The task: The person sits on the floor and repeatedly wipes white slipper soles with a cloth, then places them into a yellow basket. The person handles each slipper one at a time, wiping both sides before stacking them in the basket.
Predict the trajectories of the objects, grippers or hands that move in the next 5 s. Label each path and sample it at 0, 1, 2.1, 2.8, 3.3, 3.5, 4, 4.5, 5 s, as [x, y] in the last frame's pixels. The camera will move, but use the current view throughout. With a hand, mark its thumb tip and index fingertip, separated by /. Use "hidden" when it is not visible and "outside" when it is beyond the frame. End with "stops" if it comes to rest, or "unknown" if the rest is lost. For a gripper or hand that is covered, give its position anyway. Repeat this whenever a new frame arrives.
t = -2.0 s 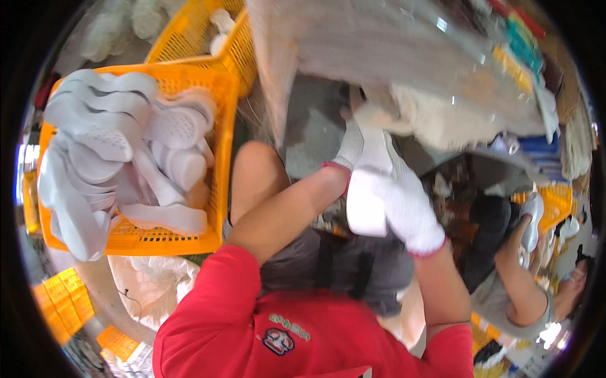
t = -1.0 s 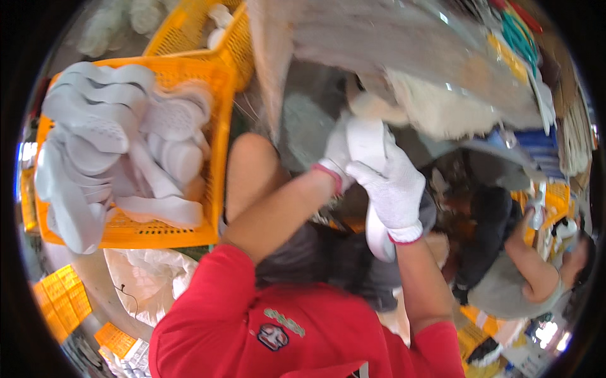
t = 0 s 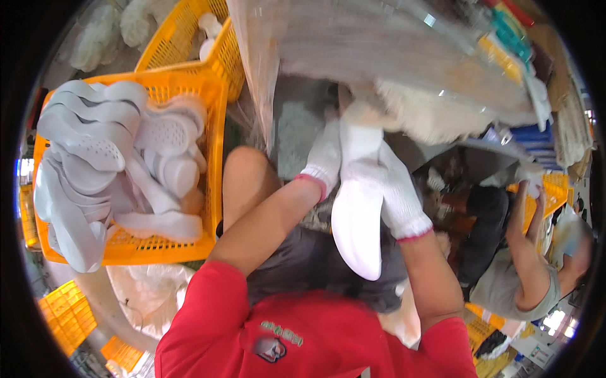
white slipper sole: [359, 189] [378, 188] hidden hidden hidden hidden hidden hidden hidden
white slipper sole: [82, 139] [82, 139] [193, 137] [153, 184] [416, 207] [437, 202] [367, 155] [429, 144] [398, 185]
white slipper sole: [92, 112] [92, 112] [211, 154] stops
white slipper sole: [98, 94] [98, 94] [220, 161] [215, 168] stops
left hand: [348, 126]/[353, 124] [357, 158]/[342, 157] [205, 150]/[183, 129] [181, 203]/[172, 185] [404, 158]/[408, 160] [413, 138]/[418, 137] [343, 156]/[330, 134] [403, 125]/[398, 122] [402, 148]/[392, 146]
right hand: [357, 174]/[351, 150] [417, 216]/[418, 199] [336, 250]/[335, 231] [350, 257]/[354, 224] [417, 259]/[436, 239] [423, 235]/[448, 219] [419, 127]/[415, 123] [422, 163]/[462, 145] [410, 142]/[416, 124]

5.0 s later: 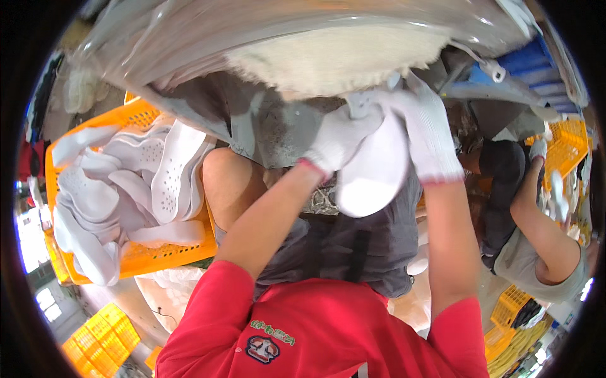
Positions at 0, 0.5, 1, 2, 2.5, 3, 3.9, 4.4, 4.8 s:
white slipper sole: [374, 156] [329, 141] [329, 110] [325, 113] [344, 169] [343, 146] [450, 232] [419, 262] hidden
white slipper sole: [176, 170] [176, 170] [176, 170] [176, 170] [176, 170] [176, 170] [176, 170] [275, 208] [371, 239]
left hand: [377, 112]/[370, 112] [306, 85]/[345, 89] [326, 101]/[339, 98] [301, 78]/[334, 80] [310, 95]/[336, 92] [336, 101]/[338, 100] [225, 153]/[209, 136] [206, 166]/[200, 152] [326, 241]/[324, 201]
right hand: [375, 103]/[383, 81] [335, 162]/[320, 132] [315, 125]/[324, 111] [310, 158]/[321, 120] [313, 142]/[320, 119] [329, 189]/[331, 155] [432, 273]/[441, 261] [394, 265]/[400, 253] [405, 243]/[413, 215]

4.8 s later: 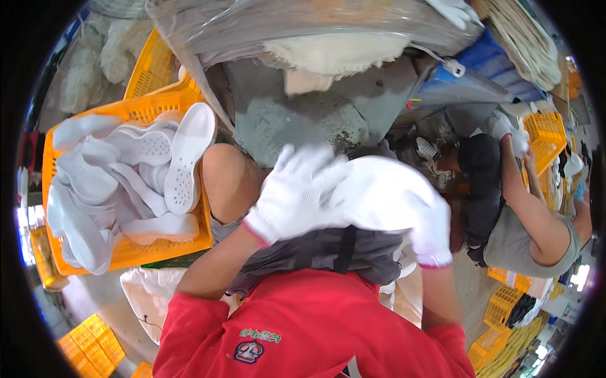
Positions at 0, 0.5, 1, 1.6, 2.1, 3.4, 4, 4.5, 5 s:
white slipper sole: [374, 194] [390, 140] [315, 150] [357, 100] [372, 126] [328, 152] [320, 126] [332, 161] [331, 158]
left hand: [331, 207]/[328, 167] [364, 96]/[359, 93] [321, 124]/[315, 123] [329, 91]/[331, 94] [366, 102]/[367, 97] [300, 85]/[321, 86] [306, 94]/[324, 101] [302, 96]/[323, 93] [298, 100]/[307, 105]
right hand: [405, 196]/[407, 175] [388, 158]/[407, 133] [355, 88]/[356, 88] [370, 103]/[385, 89] [369, 167]/[360, 126] [308, 157]/[311, 138] [301, 139]/[321, 122] [307, 129]/[315, 106] [321, 172]/[336, 156]

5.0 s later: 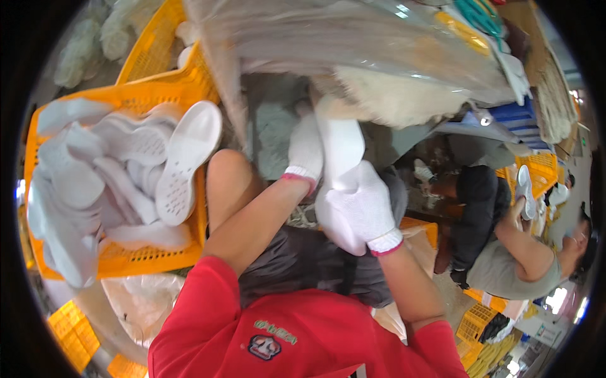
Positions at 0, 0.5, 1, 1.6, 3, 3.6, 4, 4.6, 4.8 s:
white slipper sole: [341, 180] [342, 166] [364, 190] [381, 197] hidden hidden hidden hidden hidden
white slipper sole: [186, 163] [186, 163] [186, 163] [186, 163] [406, 173] [364, 171] [376, 115] [389, 148] [349, 160]
left hand: [316, 113]/[322, 118] [335, 120]/[340, 128] [344, 123]/[351, 114] [326, 146]/[333, 145] [382, 128]/[379, 113] [370, 136]/[365, 136] [369, 111]/[354, 111] [374, 114]/[378, 119] [331, 112]/[355, 115]
right hand: [334, 199]/[351, 183] [333, 220]/[347, 185] [393, 215]/[380, 201] [398, 235]/[397, 227] [415, 192]/[433, 169] [387, 143]/[399, 125] [398, 131]/[423, 117] [391, 193]/[382, 163] [358, 190]/[351, 166]

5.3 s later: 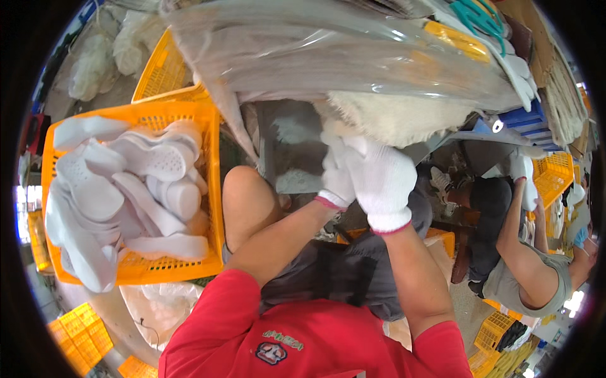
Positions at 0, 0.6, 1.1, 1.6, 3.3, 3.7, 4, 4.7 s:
white slipper sole: [352, 146] [361, 201] [351, 163] [364, 184] hidden hidden hidden hidden
white slipper sole: [184, 198] [184, 198] [184, 198] [184, 198] [205, 211] [349, 293] [425, 208] [394, 149]
left hand: [352, 136]/[354, 128] [332, 121]/[368, 135] [340, 122]/[358, 124] [350, 136]/[364, 135] [223, 224]/[216, 219] [327, 375]/[316, 356] [358, 208]/[338, 188] [350, 129]/[337, 127]
right hand: [349, 157]/[354, 145] [340, 224]/[365, 186] [337, 190]/[355, 162] [338, 173]/[349, 149] [414, 262]/[417, 244] [393, 206]/[361, 209] [458, 240]/[460, 223] [417, 162]/[423, 134]

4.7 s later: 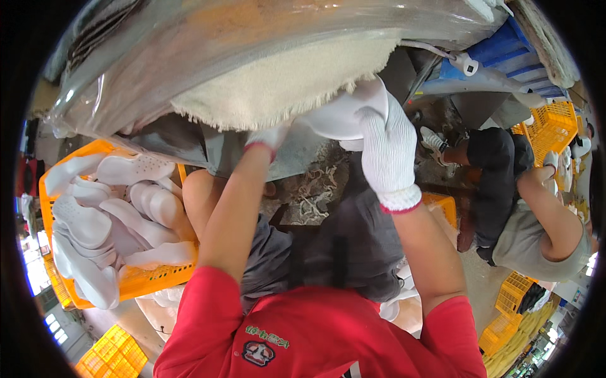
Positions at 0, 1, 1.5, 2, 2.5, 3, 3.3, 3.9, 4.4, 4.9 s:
white slipper sole: [343, 113] [339, 160] [301, 166] [297, 125] [294, 153] [287, 125] [289, 133] [301, 164] [317, 178] [311, 175]
left hand: [304, 103]/[294, 103] [342, 130]/[335, 124] [271, 109]/[318, 109] [302, 111]/[292, 100] [260, 84]/[299, 87] [272, 92]/[298, 85] [271, 105]/[300, 97] [274, 102]/[294, 101] [292, 113]/[295, 105] [284, 117]/[293, 105]
right hand: [365, 123]/[367, 90] [336, 110]/[352, 82] [323, 195]/[295, 165] [294, 140]/[294, 122] [276, 178]/[270, 153] [284, 162]/[304, 135] [280, 166]/[294, 139] [308, 194]/[308, 173] [330, 207]/[328, 179] [330, 216]/[332, 185]

